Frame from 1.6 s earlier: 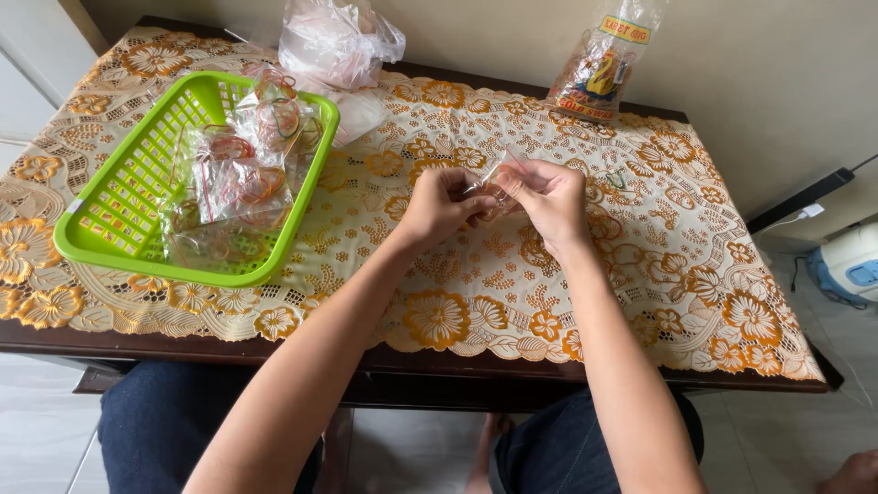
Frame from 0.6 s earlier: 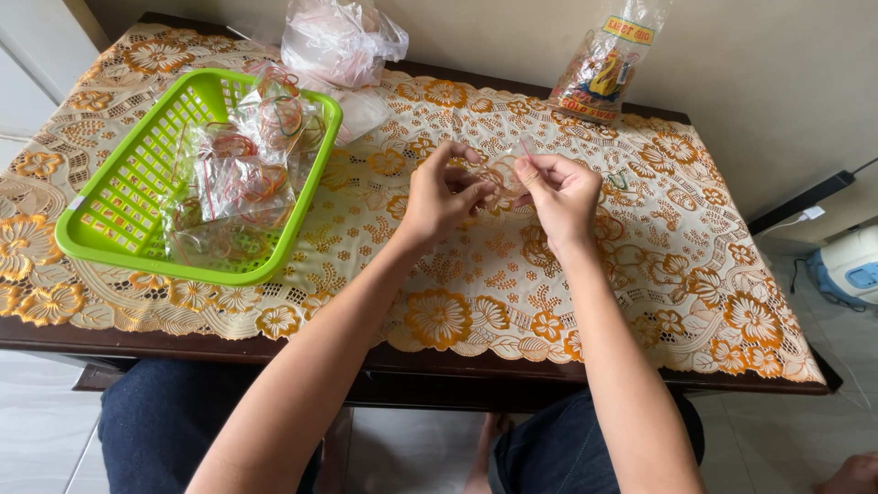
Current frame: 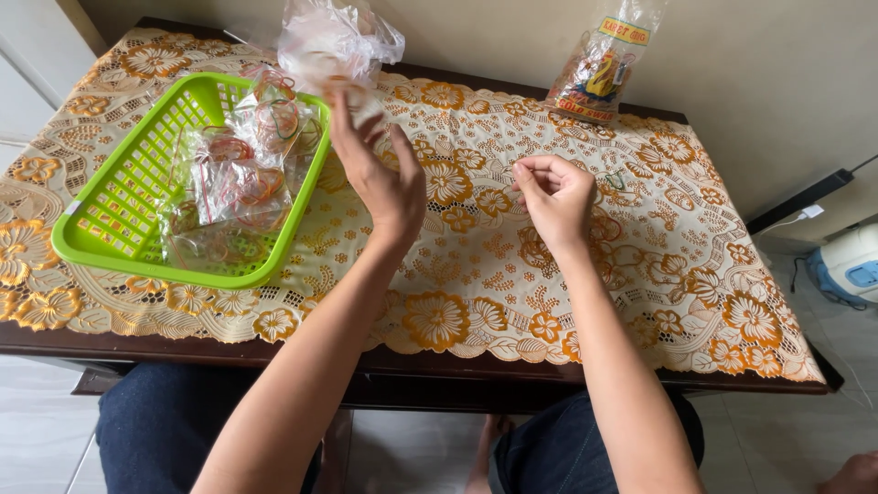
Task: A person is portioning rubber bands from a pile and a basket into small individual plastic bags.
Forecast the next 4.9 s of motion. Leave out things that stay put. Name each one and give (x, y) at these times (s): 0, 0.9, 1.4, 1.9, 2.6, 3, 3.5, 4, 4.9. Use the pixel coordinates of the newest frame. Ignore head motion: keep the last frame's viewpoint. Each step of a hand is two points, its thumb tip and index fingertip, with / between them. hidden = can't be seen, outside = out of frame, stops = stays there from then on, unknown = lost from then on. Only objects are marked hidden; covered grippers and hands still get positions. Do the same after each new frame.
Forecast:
small clear bag filled with rubber bands: (350, 102) (221, 204) stops
small clear plastic bag: hidden (359, 119) (365, 121) (364, 124) (458, 170) (465, 187) (462, 197) (464, 188) (487, 187)
left hand: (388, 127)/(335, 91) (418, 159)/(384, 122) (414, 170)/(395, 137) (429, 180)/(392, 131) (447, 203)/(462, 177) (433, 196)/(444, 192) (438, 198)/(441, 201) (444, 192)/(455, 181) (481, 195)/(485, 181)
right hand: (516, 164)/(517, 165) (506, 172)/(506, 170) (503, 178)/(501, 174) (498, 187)/(494, 183) (495, 194)/(490, 189) (488, 202)/(487, 194) (480, 214)/(476, 202) (477, 207)/(475, 198) (484, 185)/(481, 197)

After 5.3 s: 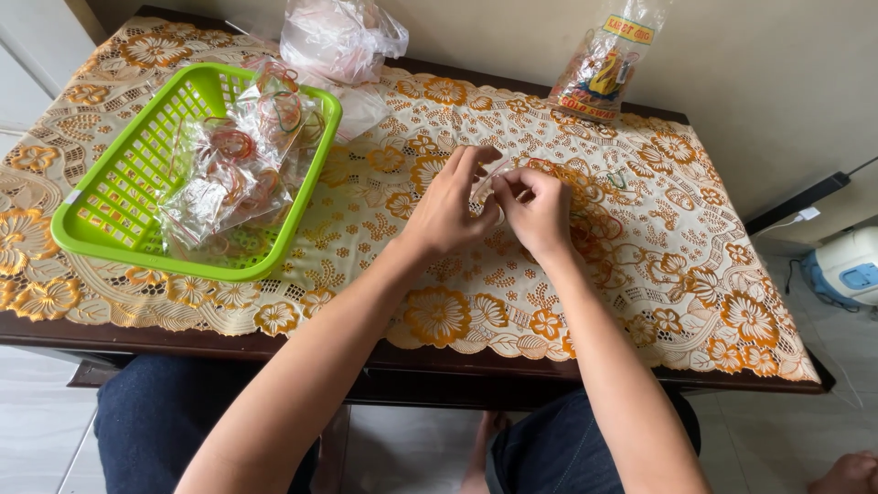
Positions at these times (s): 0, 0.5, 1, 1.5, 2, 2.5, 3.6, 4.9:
small clear plastic bag: (490, 180) (507, 170) (506, 174) (505, 175) (492, 167) (500, 193) (479, 159) (480, 166)
red rubber band: hidden hidden hidden hidden hidden hidden (544, 167) (522, 153)
left hand: (490, 201)/(498, 155) (486, 202)/(494, 176) (491, 195)/(494, 178) (490, 212)/(508, 160) (478, 146)/(473, 146) (508, 222)/(518, 152) (484, 169)/(478, 131) (491, 189)/(482, 139)
right hand: (492, 176)/(491, 186) (488, 181)/(491, 193) (499, 169)/(495, 191) (513, 162)/(504, 155) (513, 160)/(516, 162) (496, 177)/(505, 179) (549, 166)/(547, 168) (543, 146)/(542, 144)

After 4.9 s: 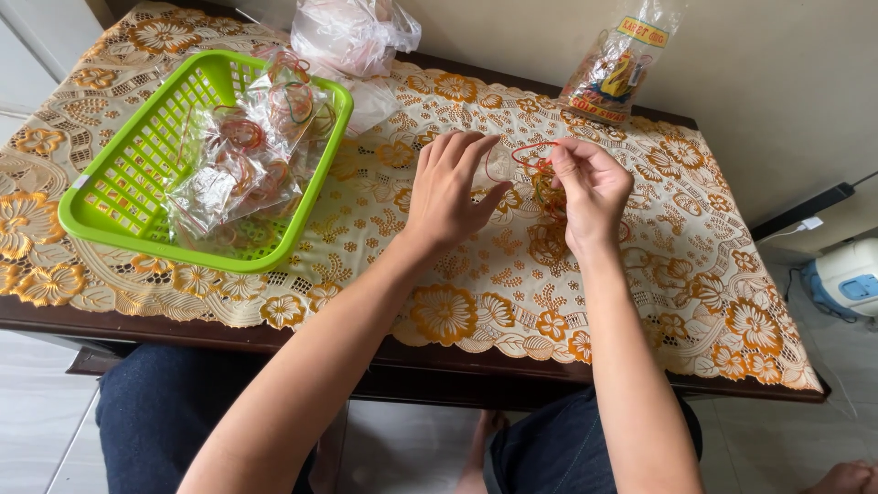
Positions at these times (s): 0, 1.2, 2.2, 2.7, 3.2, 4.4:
small clear plastic bag: (492, 165) (475, 146) (471, 144) (474, 156) (488, 167) (493, 176)
red rubber band: (535, 154) (476, 142) (477, 133) (481, 148) (492, 162) (500, 171)
thin brownish rubber band: hidden hidden (521, 172) (527, 161) (509, 165) (498, 177)
left hand: (502, 188)/(496, 137) (502, 152)/(470, 107) (496, 152)/(463, 103) (487, 174)/(477, 123) (497, 187)/(496, 135) (517, 196)/(505, 140)
right hand: (557, 147)/(555, 145) (542, 153)/(542, 150) (518, 171)/(513, 169) (541, 154)/(535, 153) (532, 157)/(526, 158) (555, 154)/(530, 125)

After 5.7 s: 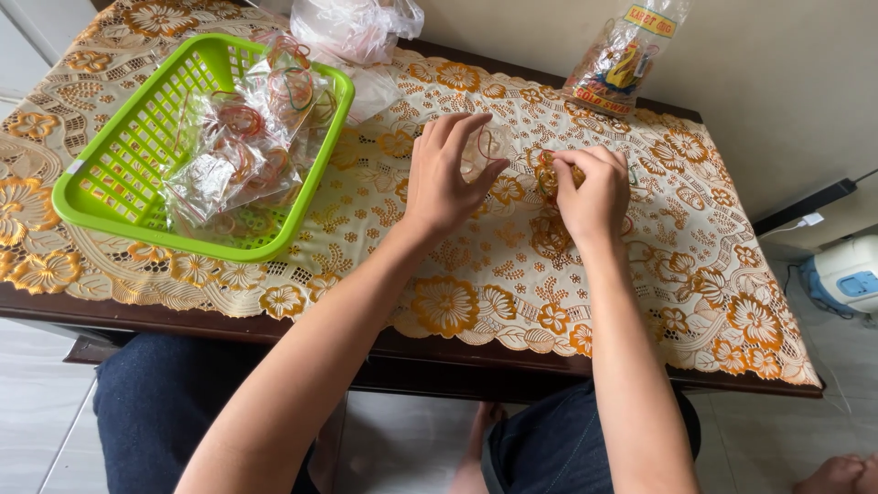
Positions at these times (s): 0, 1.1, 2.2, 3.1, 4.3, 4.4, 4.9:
small clear plastic bag: (484, 150) (493, 162) (519, 191) (528, 196) (516, 171) (514, 170) (494, 154)
green rubber band: (551, 161) (517, 153) hidden hidden (525, 169) (519, 169) hidden
left hand: (505, 163)/(488, 115) (515, 182)/(504, 125) (531, 205)/(534, 169) (531, 208)/(542, 176) (512, 193)/(521, 148) (510, 189)/(519, 146) (502, 170)/(499, 128)
right hand: (560, 162)/(554, 158) (542, 150)/(540, 142) (517, 188)/(534, 182) (514, 190)/(522, 171) (531, 168)/(535, 158) (536, 165)/(538, 156) (581, 179)/(585, 178)

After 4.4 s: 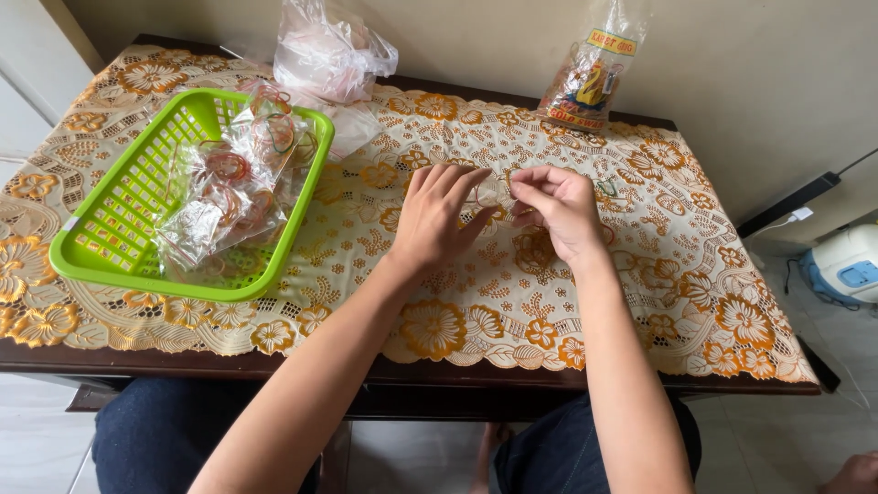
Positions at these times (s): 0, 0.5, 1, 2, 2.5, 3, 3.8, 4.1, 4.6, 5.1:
small clear plastic bag: (490, 193) (467, 181) (471, 180) (472, 183) (472, 182) (475, 187) (495, 215) (512, 223) stops
red rubber band: hidden hidden hidden (518, 226) (515, 217) (535, 175) hidden hidden hidden hidden
left hand: (488, 211)/(490, 171) (477, 195)/(470, 156) (480, 196)/(472, 158) (480, 195)/(475, 159) (481, 195)/(474, 159) (486, 201)/(479, 161) (506, 222)/(508, 190) (518, 235)/(518, 207) (531, 244)/(540, 216) (515, 227)/(519, 194)
right hand: (511, 187)/(512, 179) (557, 197)/(561, 195) (555, 190)/(554, 193) (523, 213)/(526, 202) (515, 214)/(520, 207) (520, 176)/(526, 170) (492, 210)/(501, 206) (494, 220)/(511, 207) (510, 222)/(509, 213) (501, 219)/(503, 193)

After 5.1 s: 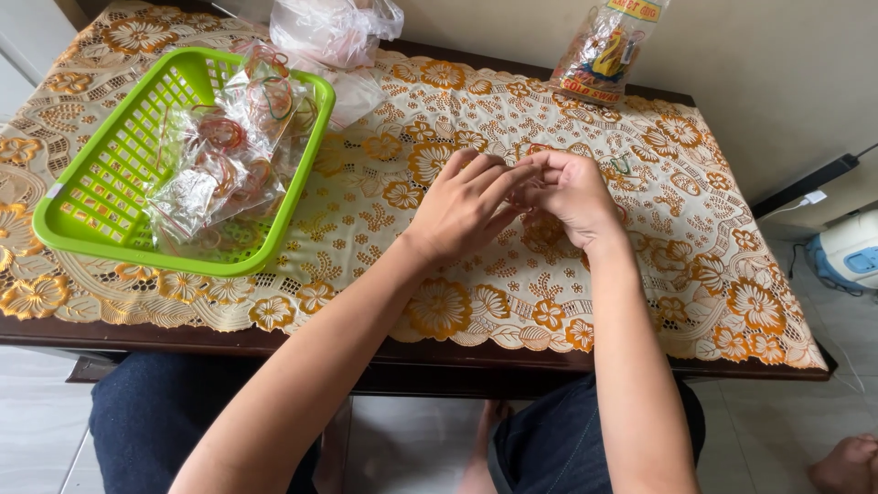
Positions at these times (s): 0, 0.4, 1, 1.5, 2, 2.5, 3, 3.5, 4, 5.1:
small clear plastic bag: (521, 196) (520, 201) (517, 207) (519, 206) (519, 198) (522, 196) (507, 188) (506, 192) (520, 171) (510, 179)
green rubber band: hidden hidden hidden hidden hidden hidden hidden (498, 197) (510, 171) hidden
red rubber band: hidden hidden hidden hidden hidden hidden hidden (523, 186) (547, 174) (526, 173)
left hand: (526, 205)/(532, 169) (538, 215)/(545, 190) (520, 217)/(516, 193) (530, 218)/(530, 184) (518, 205)/(520, 189) (524, 196)/(514, 196) (505, 193)/(516, 168) (532, 232)/(514, 144) (506, 178)/(496, 135) (527, 223)/(510, 130)
right hand: (511, 196)/(514, 169) (518, 206)/(519, 191) (515, 194)/(513, 183) (528, 196)/(516, 182) (512, 200)/(516, 187) (517, 201)/(522, 185) (530, 196)/(522, 183) (520, 184)/(528, 173) (536, 171)/(544, 152) (518, 170)/(523, 167)

